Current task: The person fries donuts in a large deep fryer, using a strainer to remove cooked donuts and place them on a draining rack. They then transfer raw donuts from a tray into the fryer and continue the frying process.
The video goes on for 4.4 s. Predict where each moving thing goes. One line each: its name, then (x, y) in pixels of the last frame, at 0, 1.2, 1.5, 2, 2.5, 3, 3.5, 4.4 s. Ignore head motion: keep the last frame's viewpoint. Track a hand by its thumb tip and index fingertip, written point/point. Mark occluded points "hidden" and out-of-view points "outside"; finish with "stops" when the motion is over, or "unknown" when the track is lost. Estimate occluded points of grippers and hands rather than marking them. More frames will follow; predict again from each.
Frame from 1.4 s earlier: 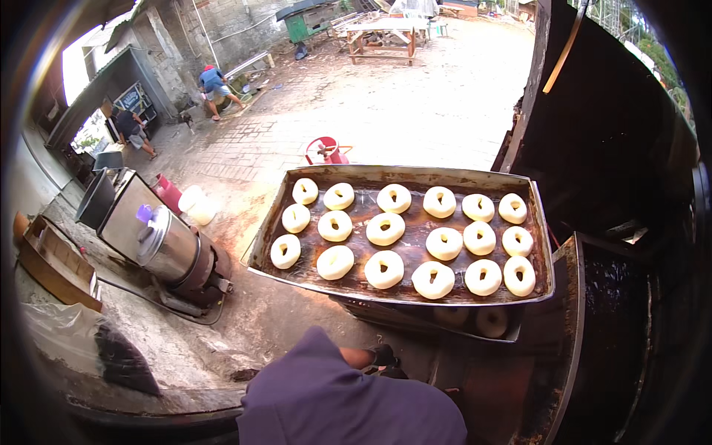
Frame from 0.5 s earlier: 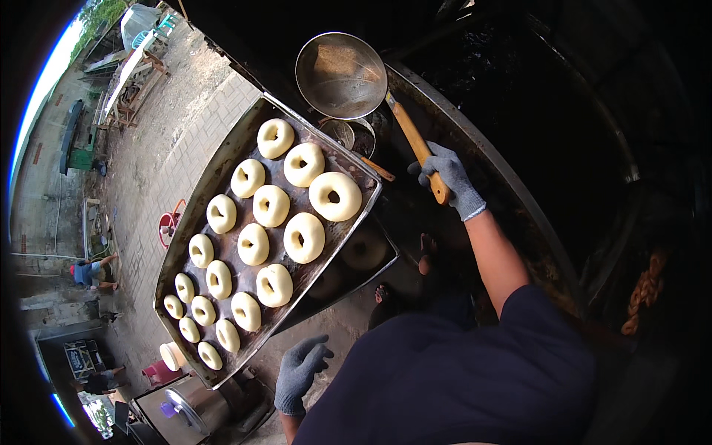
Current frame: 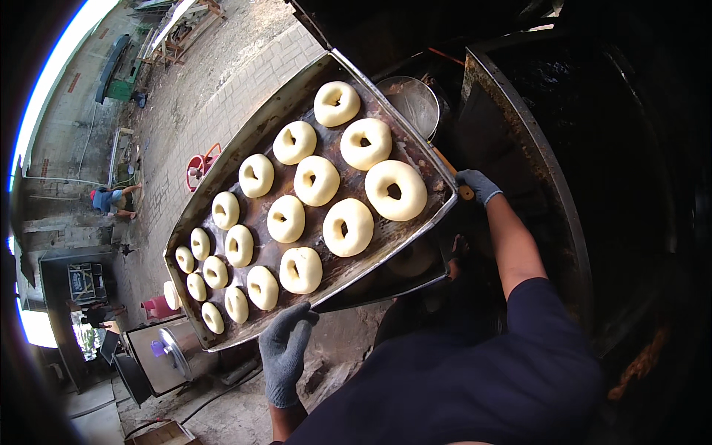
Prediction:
raw ring donut: (256, 176) (256, 176) (256, 176) (256, 176) (256, 176) (256, 176) (256, 176) (444, 97)
raw ring donut: (294, 142) (294, 142) (294, 142) (303, 141) (320, 124) (562, 143) (579, 82) (579, 82)
raw ring donut: (336, 103) (336, 103) (336, 103) (336, 103) (336, 103) (336, 103) (336, 103) (508, 146)
raw ring donut: (316, 180) (518, 102) (557, 139) (539, 69) stops
raw ring donut: (366, 144) (366, 144) (366, 144) (363, 144) (377, 128) (585, 209) (614, 192) (614, 192)
raw ring donut: (395, 190) (578, 176) (573, 170) (586, 162) stops
left hand: (307, 324)/(306, 306) (526, 111)/(543, 89) (560, 133)/(568, 127) (300, 121)/(294, 127) (321, 120)/(315, 98) (566, 145)/(574, 139) (478, 95)/(480, 85) (435, 99)/(451, 66)
right hand: (455, 178)/(453, 182) (585, 179)/(595, 166) (578, 173)/(584, 166) (378, 144)/(377, 126) (392, 141)/(394, 114) (592, 215)/(597, 204) (520, 181)/(518, 156) (528, 148)/(531, 116)

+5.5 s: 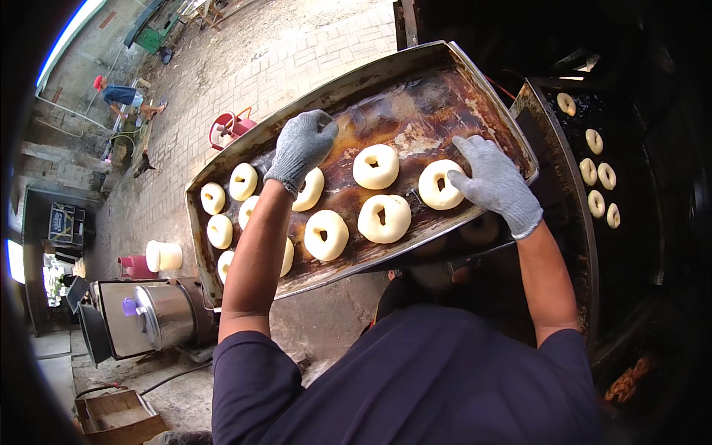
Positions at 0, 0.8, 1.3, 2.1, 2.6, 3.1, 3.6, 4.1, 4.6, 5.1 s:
raw ring donut: (293, 148) (293, 148) (293, 148) (315, 125) (591, 145) (570, 130) stops
raw ring donut: (307, 187) (307, 187) (307, 187) (307, 187) (307, 187) (307, 187) (307, 187) (463, 101) (589, 192) (592, 166)
raw ring donut: (376, 166) (591, 146) (594, 140) (598, 132) stops
raw ring donut: (326, 235) (326, 235) (326, 235) (326, 235) (326, 234) (327, 234) (327, 233) (505, 197) (598, 241) (606, 226)
raw ring donut: (384, 218) hidden hidden (385, 223) (612, 241) (606, 201) stops
raw ring donut: (442, 185) (613, 240) (591, 173) stops
left hand: (340, 126)/(331, 127) (589, 144)/(596, 136) (589, 156)/(591, 148) (316, 125)/(305, 116) (587, 140)/(594, 133) (597, 129)/(596, 122) (297, 175)/(286, 177) (455, 111)/(469, 82) (590, 188)/(595, 188) (456, 167)/(458, 155)
right hand: (454, 172)/(462, 146) (611, 242)/(615, 238) (601, 236)/(604, 229) (391, 219)/(390, 195) (609, 248)/(613, 240) (612, 202)/(616, 197) (333, 227)/(345, 208) (504, 207)/(512, 188) (603, 246)/(607, 241) (545, 286)/(543, 274)

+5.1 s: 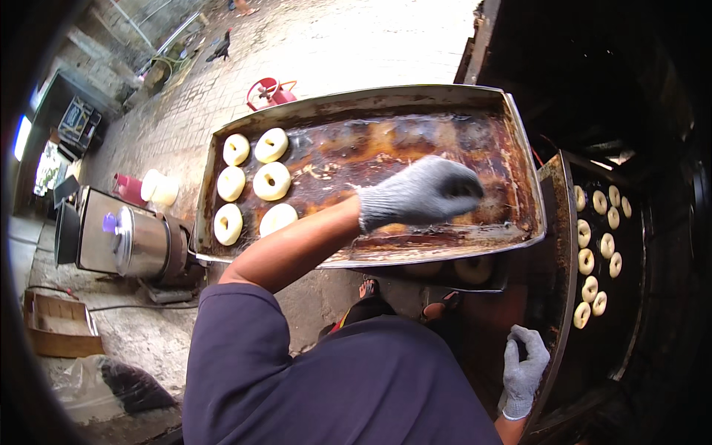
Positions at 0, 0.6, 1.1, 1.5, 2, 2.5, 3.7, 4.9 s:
raw ring donut: (235, 149) (235, 149) (235, 149) (235, 149) (235, 149) (235, 149) (235, 149) (446, 220)
raw ring donut: (270, 145) (270, 145) (270, 145) (270, 145) (270, 145) (259, 151) (615, 309) (615, 309)
raw ring donut: (230, 184) (230, 184) (230, 184) (230, 184) (230, 184) (233, 186) (614, 288) (614, 288)
raw ring donut: (271, 180) (275, 182) (594, 235) (584, 276) hidden hidden hidden hidden
raw ring donut: (228, 224) (228, 224) (228, 224) (228, 224) (228, 224) (228, 224) (228, 224) (458, 125)
raw ring donut: (278, 220) (260, 233) (592, 312) (576, 318) hidden hidden hidden hidden
left hand: (472, 205)/(476, 196) (273, 184)/(268, 170) (590, 236)/(601, 231) (590, 270)/(594, 269) (355, 126)/(357, 125) (231, 187)/(225, 175) (603, 279)/(611, 279) (430, 124)/(451, 102)
right hand: (515, 340)/(516, 329) (263, 234)/(266, 221) (585, 316)/(592, 311) (577, 326)/(583, 324) (457, 241)/(458, 224) (260, 147)/(269, 135) (590, 332)/(594, 328) (448, 232)/(466, 208)

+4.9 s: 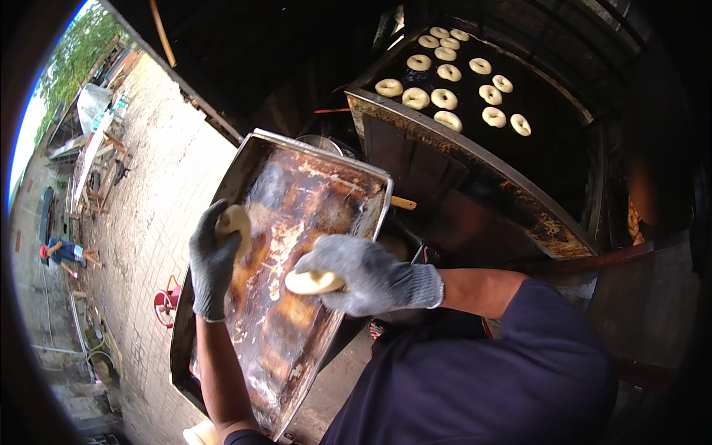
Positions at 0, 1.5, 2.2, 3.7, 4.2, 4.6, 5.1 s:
stained metal baking tray: (278, 278) (262, 336) (273, 444) (298, 428) stops
raw ring donut: hidden hidden (268, 383) (273, 364) (278, 351) (399, 196) hidden
raw ring donut: hidden hidden (341, 310) (341, 310) (348, 308) (488, 201) (506, 147)
left hand: (234, 237)/(226, 204) (236, 430)/(235, 425) outside (260, 363)/(254, 361) (284, 351)/(265, 332) (393, 206)/(393, 175) (490, 129)/(489, 122)
right hand: (317, 295)/(304, 269) (327, 302)/(327, 293) (265, 431)/(264, 427) (366, 286)/(364, 264) (352, 286)/(347, 267) (476, 197)/(477, 182) (509, 150)/(511, 140)

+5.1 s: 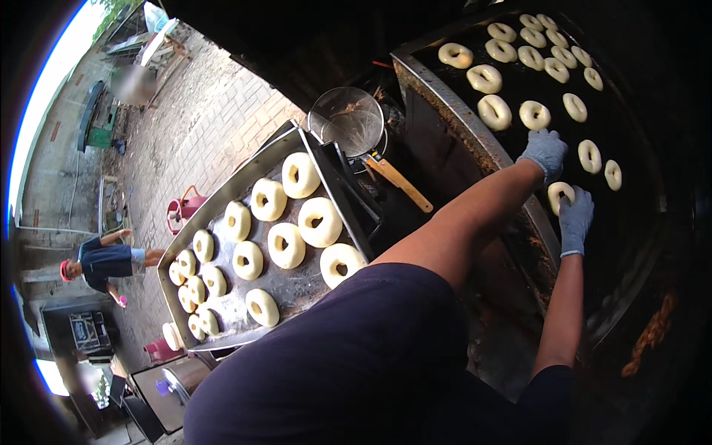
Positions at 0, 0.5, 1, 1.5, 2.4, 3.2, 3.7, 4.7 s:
raw ring donut: (561, 197) (593, 243) (593, 243) hidden hidden hidden hidden hidden
raw ring donut: (236, 220) (242, 211) (237, 205) (544, 160) hidden hidden hidden hidden
raw ring donut: (319, 221) (321, 217) (314, 229) (581, 214) hidden hidden hidden hidden
raw ring donut: (247, 259) (247, 259) (247, 259) (247, 259) (251, 256) (349, 183) (531, 139) hidden
raw ring donut: (299, 175) (299, 175) (299, 175) (299, 175) (304, 171) (426, 193) (570, 207) hidden
raw ring donut: (286, 245) (286, 245) (286, 245) (286, 245) (286, 245) (286, 245) (286, 245) (303, 237)
left hand: (553, 166)/(556, 157) (236, 196)/(229, 193) (250, 197)/(240, 184) (536, 158)/(543, 144) (254, 231)/(251, 224) (355, 188)/(361, 144) (527, 130)/(526, 123) (306, 233)/(295, 217)
right hand: (564, 198)/(572, 188) (335, 213)/(325, 185) (320, 221)/(318, 203) (575, 215)/(582, 205) (317, 154)/(319, 132) (449, 194)/(451, 167) (577, 207)/(584, 198) (288, 183)/(285, 159)

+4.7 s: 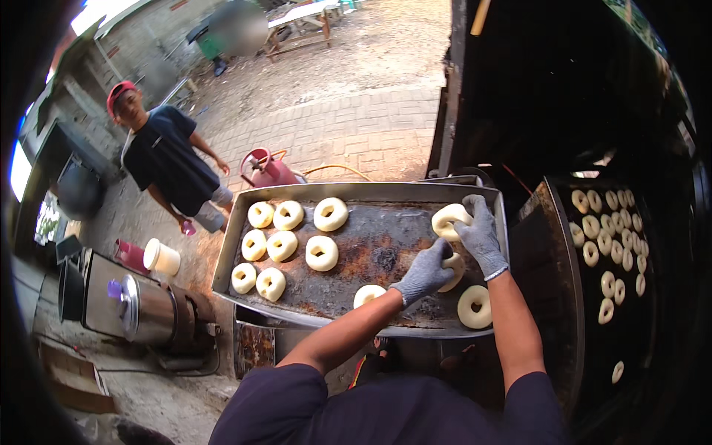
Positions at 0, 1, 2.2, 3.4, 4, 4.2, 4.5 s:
raw ring donut: (370, 298) (370, 298) (603, 286) hidden hidden hidden hidden
raw ring donut: (475, 307) (475, 307) (604, 326) hidden hidden hidden hidden
raw ring donut: (322, 253) (322, 253) hidden (317, 258) (316, 262) (357, 239) (574, 267)
raw ring donut: (329, 214) (329, 214) (329, 214) (329, 214) (320, 223) (388, 210) (595, 303)
left hand: (452, 268)/(446, 251) (566, 261)/(569, 255) (590, 288)/(599, 280) (318, 251)/(310, 255) (324, 261)/(319, 246) (360, 250)/(356, 226) (559, 273)/(572, 256)
right hand: (460, 223)/(467, 205) (579, 298)/(585, 286) (601, 327)/(606, 321) (248, 194)/(248, 206) (327, 219)/(335, 203) (396, 217)/(404, 188) (588, 306)/(598, 297)

